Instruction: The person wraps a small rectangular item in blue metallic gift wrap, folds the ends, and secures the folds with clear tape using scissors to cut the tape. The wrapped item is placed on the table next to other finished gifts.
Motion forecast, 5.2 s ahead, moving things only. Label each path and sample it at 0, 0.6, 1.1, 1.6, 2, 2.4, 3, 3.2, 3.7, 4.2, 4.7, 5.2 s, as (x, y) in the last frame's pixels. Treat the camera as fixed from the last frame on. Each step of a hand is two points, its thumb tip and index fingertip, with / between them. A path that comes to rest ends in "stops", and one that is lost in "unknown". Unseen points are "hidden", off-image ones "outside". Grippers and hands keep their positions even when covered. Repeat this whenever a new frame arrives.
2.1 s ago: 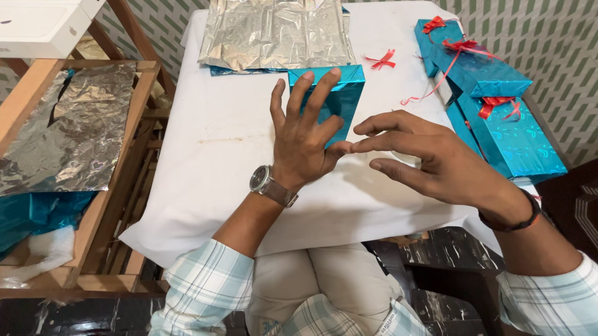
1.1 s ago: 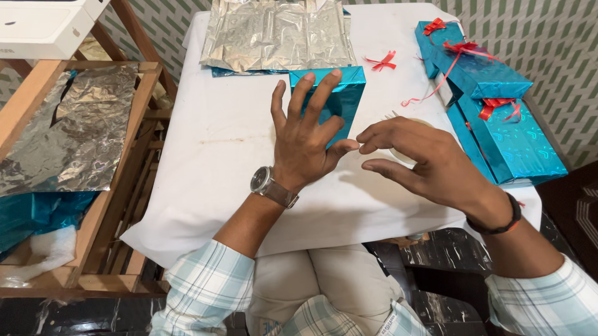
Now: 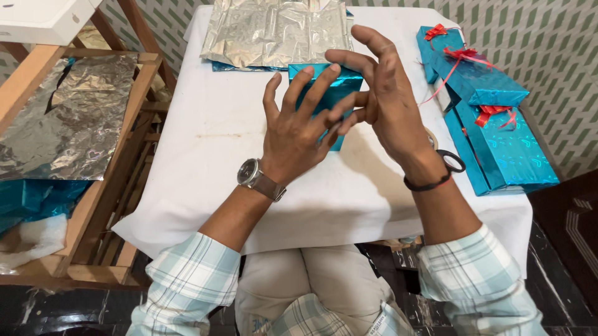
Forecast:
left hand: (340, 123)/(333, 114) (329, 109)/(324, 74) (327, 102)/(342, 60) (327, 93)/(340, 63) (325, 92)/(341, 65) (325, 92)/(340, 64) (323, 93)/(337, 66) (323, 93)/(339, 63) (323, 91)/(340, 63) (322, 101)/(338, 62) (326, 103)/(340, 60) (337, 88)/(337, 67)
right hand: (394, 61)/(358, 33) (403, 49)/(350, 47) (406, 46)/(354, 54) (409, 48)/(357, 58) (381, 69)/(369, 57) (335, 78)/(353, 70) (333, 76)/(337, 73) (332, 87)/(330, 80) (337, 88)/(331, 83) (332, 88)/(329, 82) (334, 131)/(321, 108) (340, 131)/(362, 106)

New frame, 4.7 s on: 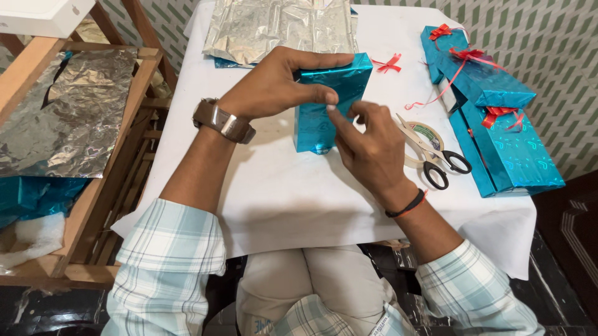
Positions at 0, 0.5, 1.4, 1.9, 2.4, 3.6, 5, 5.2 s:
box wrapped in blue metallic paper: (327, 105) (329, 107) (310, 98) (309, 96) (322, 109) (316, 110) (321, 103) (328, 103)
left hand: (334, 101)/(349, 58) (346, 87)/(345, 65) (286, 63)/(294, 68) (269, 70)/(289, 81) (296, 77)/(277, 62) (276, 60)/(289, 68) (335, 130)/(347, 92) (330, 120)/(341, 99)
right hand: (341, 131)/(329, 107) (347, 130)/(370, 106) (330, 140)/(338, 125) (322, 146)/(329, 129) (332, 136)/(352, 134) (332, 140)/(346, 122) (350, 132)/(357, 102) (348, 130)/(381, 92)

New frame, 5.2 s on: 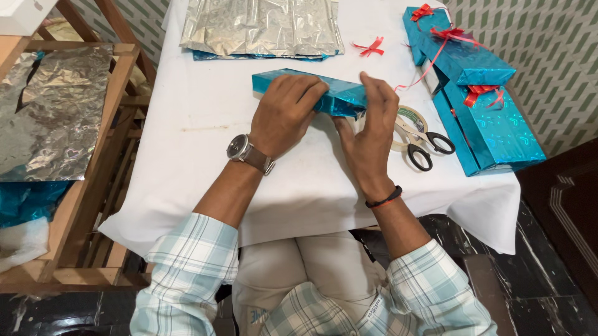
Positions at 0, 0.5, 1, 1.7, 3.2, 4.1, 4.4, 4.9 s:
box wrapped in blue metallic paper: (310, 91) (308, 80) (313, 74) (315, 71) (311, 83) (307, 82) stops
left hand: (314, 108)/(324, 85) (306, 97)/(319, 81) (303, 94)/(313, 78) (289, 93)/(300, 75) (289, 95)/(302, 76) (285, 92)/(299, 74) stops
right hand: (333, 117)/(363, 76) (332, 116)/(357, 97) (325, 124)/(341, 108) (312, 139)/(321, 119) (329, 123)/(339, 93) (335, 95)/(343, 81) (331, 95)/(343, 81) (328, 91)/(329, 81)

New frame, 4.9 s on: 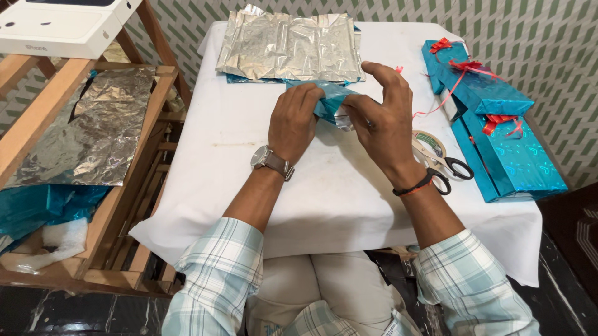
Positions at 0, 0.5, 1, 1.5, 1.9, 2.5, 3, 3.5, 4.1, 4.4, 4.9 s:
box wrapped in blue metallic paper: (327, 101) (339, 103) (340, 100) (337, 100) (336, 102) (334, 95) (332, 92) (342, 110) stops
left hand: (307, 111)/(320, 92) (333, 122)/(329, 93) (329, 117)/(329, 89) (330, 117)/(329, 86) (330, 118)/(326, 91) (330, 108)/(326, 95) (322, 105)/(315, 89) (329, 102)/(320, 88) (328, 103)/(326, 88) (324, 99)/(328, 87) (329, 95)/(334, 84)
right hand: (347, 111)/(348, 101) (354, 92)/(354, 84) (341, 121)/(355, 105) (336, 109)/(345, 105) (341, 106)/(352, 107) (338, 119)/(358, 91) (357, 117)/(378, 83) (370, 104)/(382, 89) (370, 106)/(370, 87) (370, 103)/(360, 91) (371, 102)/(363, 76)

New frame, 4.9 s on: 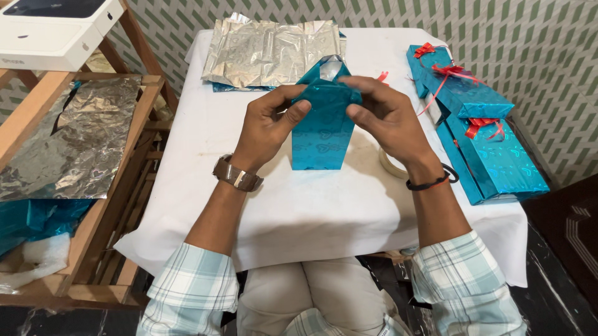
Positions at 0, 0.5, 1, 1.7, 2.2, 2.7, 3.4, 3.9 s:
left hand: (307, 107)/(312, 94) (307, 108)/(312, 98) (308, 100)/(312, 99) (306, 100)/(312, 100) (305, 98)/(308, 106) (304, 95)/(311, 96) (305, 98)/(318, 88) (306, 100)/(320, 95)
right hand: (350, 112)/(342, 86) (353, 115)/(354, 95) (355, 102)/(353, 99) (351, 98)/(344, 79) (351, 97)/(340, 95) (351, 91)/(338, 89) (350, 91)/(340, 88) (355, 100)/(339, 95)

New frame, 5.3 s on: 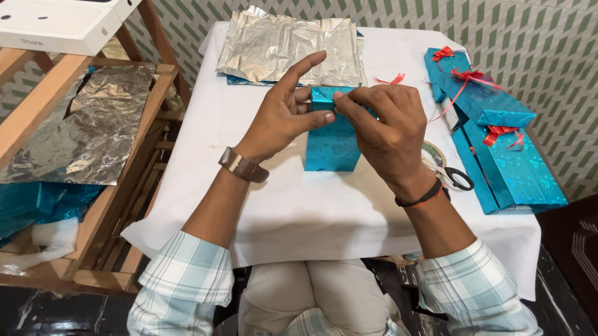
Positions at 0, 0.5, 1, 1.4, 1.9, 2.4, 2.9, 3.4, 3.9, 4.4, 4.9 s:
box wrapped in blue metallic paper: (336, 129) (341, 127) (344, 121) (340, 118) (337, 113) stops
black-handled scissors: (437, 171) (437, 171) (437, 171) (437, 171) (437, 171) (422, 162) (434, 181) (399, 180) (379, 184) (411, 176) (389, 188)
roll of clear tape: (422, 160) (422, 160) (422, 160) (422, 160) (422, 160) (422, 160) (414, 159) (391, 144) (377, 148) (369, 155) (375, 147)
left hand: (333, 120)/(324, 51) (340, 116)/(355, 62) (343, 114)/(369, 77) (345, 118)/(370, 86) (345, 139)/(351, 127) (349, 142)/(342, 137) (350, 141)/(339, 144) (351, 145)/(348, 134) (355, 137)/(352, 131) stops
right hand: (346, 104)/(336, 95) (357, 118)/(394, 94) (344, 137)/(355, 107) (342, 132)/(353, 101) (350, 144)/(362, 108) (413, 164)/(422, 147) (412, 173)/(435, 178) (380, 166)/(388, 162) (361, 167)/(370, 158) (396, 150)/(393, 147) (363, 167)/(383, 151)

